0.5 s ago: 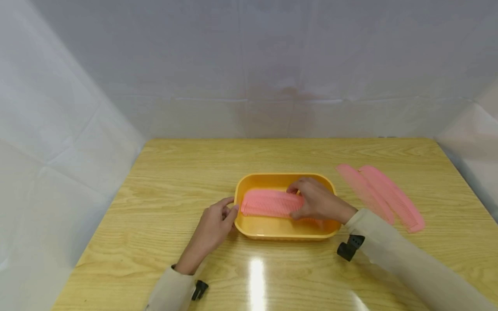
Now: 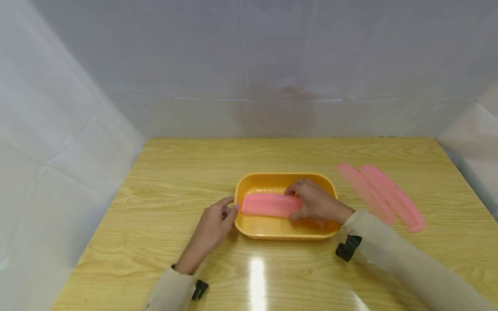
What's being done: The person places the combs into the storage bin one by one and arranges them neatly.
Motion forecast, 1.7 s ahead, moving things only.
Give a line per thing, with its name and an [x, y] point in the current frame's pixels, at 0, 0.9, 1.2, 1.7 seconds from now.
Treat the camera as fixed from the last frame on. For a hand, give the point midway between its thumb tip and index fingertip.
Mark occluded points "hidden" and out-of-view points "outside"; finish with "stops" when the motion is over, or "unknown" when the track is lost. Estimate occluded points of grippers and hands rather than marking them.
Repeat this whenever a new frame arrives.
right hand: [279, 206] [283, 200] [291, 192] unknown

